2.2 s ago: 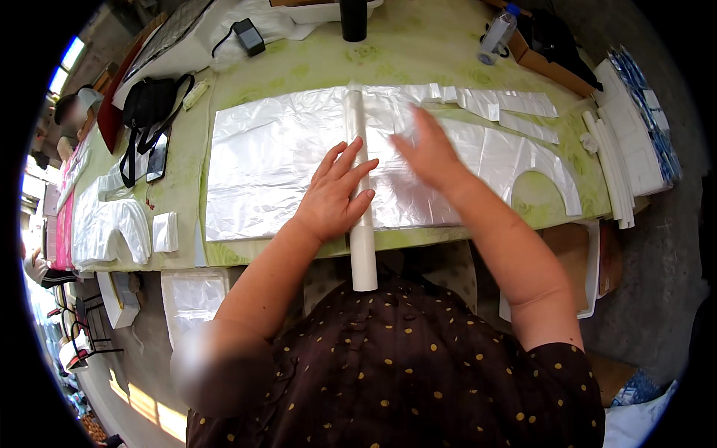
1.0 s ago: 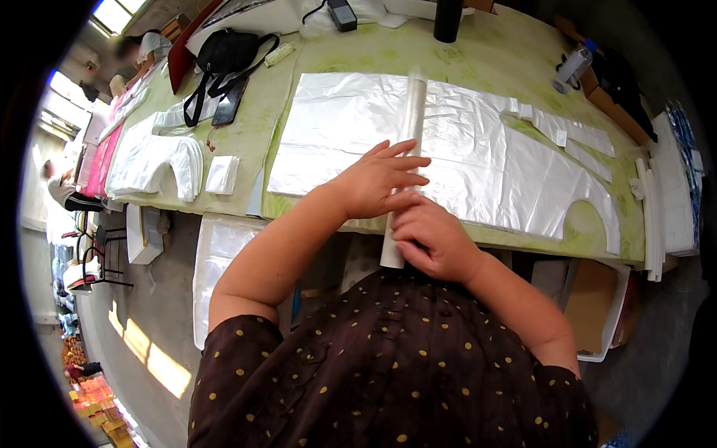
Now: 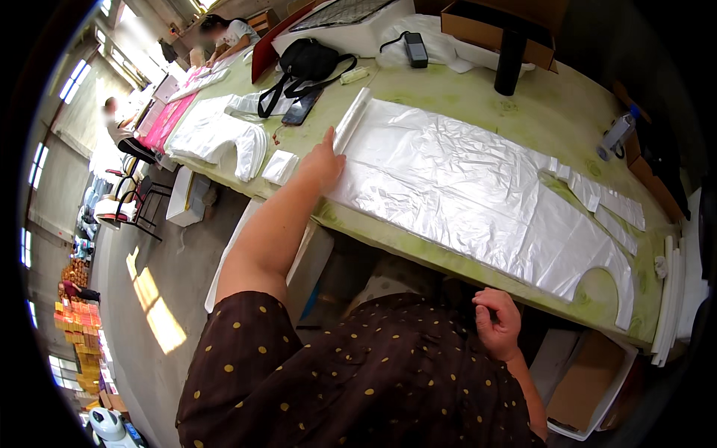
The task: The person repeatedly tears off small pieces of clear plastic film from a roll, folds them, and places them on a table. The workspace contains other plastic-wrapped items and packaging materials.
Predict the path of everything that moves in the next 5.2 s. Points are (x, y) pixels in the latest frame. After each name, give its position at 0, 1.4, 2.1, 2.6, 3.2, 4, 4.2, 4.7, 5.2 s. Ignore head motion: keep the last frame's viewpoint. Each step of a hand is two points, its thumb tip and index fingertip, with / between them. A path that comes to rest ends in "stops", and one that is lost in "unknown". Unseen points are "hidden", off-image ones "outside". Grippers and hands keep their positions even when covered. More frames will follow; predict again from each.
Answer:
white rolling tube: (334, 146) (478, 230) (504, 310) (550, 293) (537, 177) (527, 215) stops
clear plastic film sheet: (342, 137) (475, 208) (475, 218) (473, 216) (460, 252) (461, 213) (459, 220) (464, 245) (471, 271)
left hand: (348, 159)/(330, 131) (463, 153)/(460, 144) (455, 148)/(452, 150) (465, 242)/(489, 197) (444, 272)/(473, 266) (441, 240)/(439, 193) (447, 246)/(455, 198) (450, 274)/(479, 239) (445, 278)/(486, 268)
right hand: (477, 308)/(479, 303) (470, 321)/(491, 274) (506, 402)/(524, 366) (533, 378)/(551, 351) (557, 239)/(568, 208) (474, 231)/(476, 231) (474, 229)/(476, 229) (472, 260)/(481, 250) (482, 286)/(491, 275)

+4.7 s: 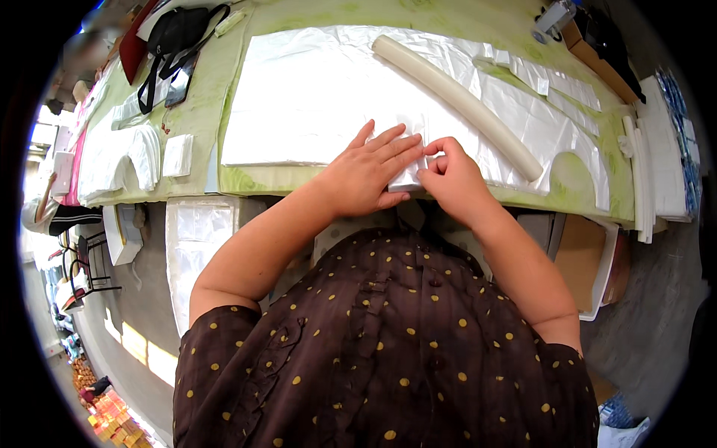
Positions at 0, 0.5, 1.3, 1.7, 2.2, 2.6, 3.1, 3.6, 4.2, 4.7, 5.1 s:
clear plastic film sheet: (408, 159) (434, 189) (453, 148) (453, 152) (448, 147) (421, 224) (419, 246) (423, 239) (425, 240) (435, 231) (418, 226)
left hand: (402, 196)/(423, 147) (398, 202)/(441, 177) (415, 149)/(413, 118) (442, 183)/(453, 137) (409, 225)/(416, 200) (416, 203)/(424, 195) (415, 224)/(423, 213) (418, 221)/(422, 210) (408, 198)/(422, 199) (410, 207)/(408, 188) (417, 212)/(412, 205)
right hand: (423, 173)/(429, 159) (445, 200)/(451, 185) (449, 154)/(458, 163) (455, 149)/(461, 140) (455, 150)/(453, 127) (445, 211)/(443, 182) (431, 222)/(427, 195) (439, 209)/(443, 190) (440, 212)/(446, 200) (445, 202)/(452, 187) (453, 194)/(457, 184)

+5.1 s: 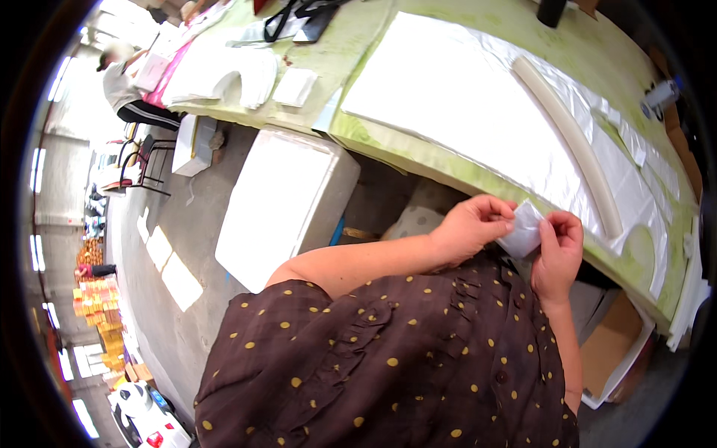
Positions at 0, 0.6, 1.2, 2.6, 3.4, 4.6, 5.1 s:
white rolling tube: (578, 141) (578, 141) (578, 141) (578, 141) (578, 141) (578, 141) (559, 168)
clear plastic film sheet: (521, 228) (296, 79) stops
clear plastic film sheet: (524, 129) (524, 129) (524, 129) (524, 129) (556, 154) (539, 130) (545, 131)
left hand: (507, 226)/(506, 217) (283, 77)/(288, 70) (315, 84)/(280, 65) (594, 228)/(602, 215) (610, 208)/(603, 199) (527, 117)/(533, 96) (556, 149)/(563, 131)
right hand: (544, 222)/(551, 214) (538, 221)/(541, 213) (538, 219)/(541, 210) (579, 247)/(576, 235) (625, 214)/(639, 197) (626, 268)/(634, 256) (538, 227)/(546, 202)

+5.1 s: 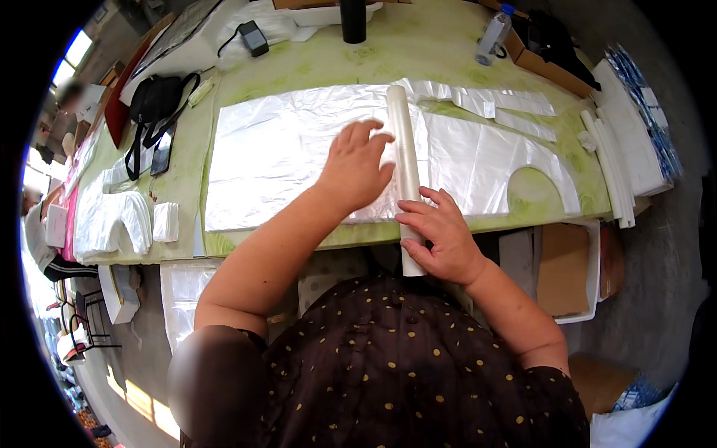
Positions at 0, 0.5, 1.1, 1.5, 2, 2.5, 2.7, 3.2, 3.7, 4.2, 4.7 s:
white rolling tube: (407, 177) (380, 180) (374, 178) (370, 181) (369, 181) (366, 183) (362, 184) (342, 180) (272, 182) (221, 175) (288, 172)
clear plastic film sheet: (375, 155) (358, 157) (357, 157) (353, 157) (320, 154) (306, 159) (309, 158) (293, 157) (260, 165) (225, 161) (280, 129)
left hand: (392, 166)/(393, 144) (389, 188)/(389, 166) (375, 198)/(379, 170) (372, 196)/(376, 167) (372, 202)/(372, 171) (327, 187)/(325, 162) (321, 175)/(319, 157) (370, 220)/(373, 186) (277, 209)/(261, 175) (243, 181)/(209, 161) (266, 139)/(294, 143)
right hand: (407, 244)/(401, 220) (413, 183)/(413, 154) (542, 124)/(560, 118) (425, 144)/(426, 112) (345, 197)/(329, 171) (372, 244)/(362, 231) (369, 255)/(358, 245) (353, 285)/(339, 283) (401, 273)/(395, 269) (414, 272)/(408, 267) (358, 269)/(354, 207)

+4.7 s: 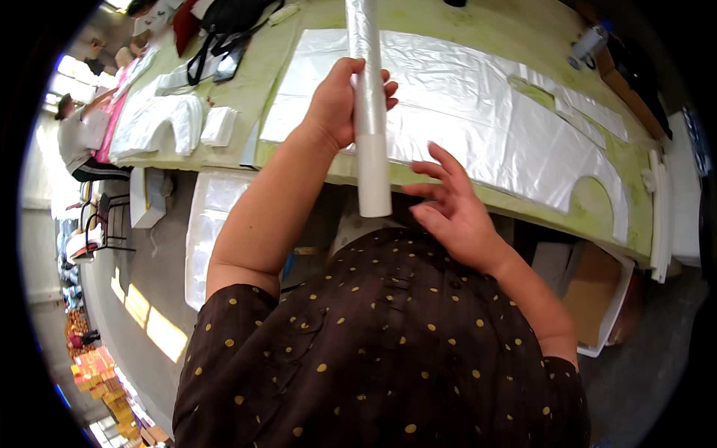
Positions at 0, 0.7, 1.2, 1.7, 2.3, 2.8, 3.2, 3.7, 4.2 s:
white rolling tube: (369, 101) (461, 150) (468, 171) (504, 247) (539, 173) (501, 105) (515, 104) (525, 114) (525, 114)
clear plastic film sheet: (366, 62) (452, 126) (461, 149) (465, 150) (462, 152) (446, 174) (447, 183) (447, 191) (455, 136)
left hand: (356, 62)/(382, 75) (434, 101)/(422, 67) (428, 77)/(423, 80) (433, 80)/(426, 81) (446, 213)/(482, 173) (426, 201)/(465, 191) (429, 201)/(466, 185) (444, 195)/(459, 128) (440, 158)/(432, 105)
right hand: (418, 213)/(431, 152) (466, 248)/(479, 194) (479, 272)/(494, 216) (520, 354)/(529, 318) (555, 263)/(567, 233) (550, 167)/(553, 140) (546, 161)/(554, 130) (465, 192)/(459, 168) (462, 144)/(466, 151)

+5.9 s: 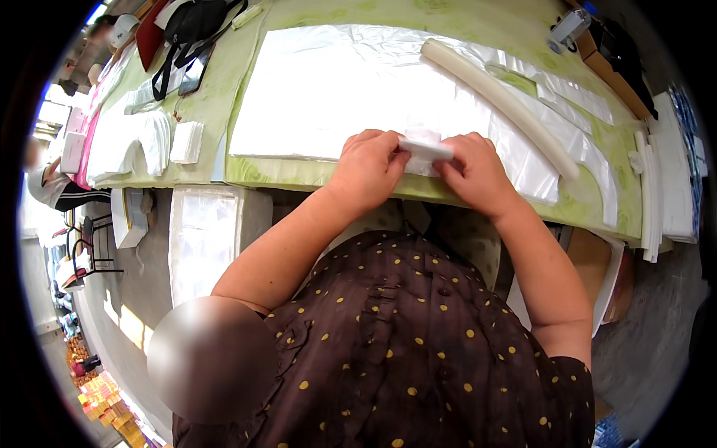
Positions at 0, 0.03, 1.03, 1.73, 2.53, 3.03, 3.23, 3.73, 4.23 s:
white rolling tube: (506, 102) (506, 102) (506, 102) (506, 102) (506, 102) (506, 102) (506, 102) (505, 104) (471, 140)
clear plastic film sheet: (423, 149) (423, 150) (426, 125) (421, 217) (177, 143) (178, 139) (184, 137) stops
left hand: (400, 158)/(404, 135) (399, 153)/(400, 131) (404, 227)/(406, 204) (394, 197)/(393, 196) (172, 136)/(179, 126) (211, 133)/(173, 114) (209, 128)/(168, 110) (406, 156)/(408, 106) (492, 171)/(494, 139)
right hand: (447, 172)/(443, 154) (445, 168)/(444, 150) (437, 143)/(445, 115) (437, 194)/(446, 179) (420, 209)/(419, 192) (430, 210)/(430, 198) (444, 216)/(445, 202) (549, 181)/(547, 147) (459, 220)/(478, 184)

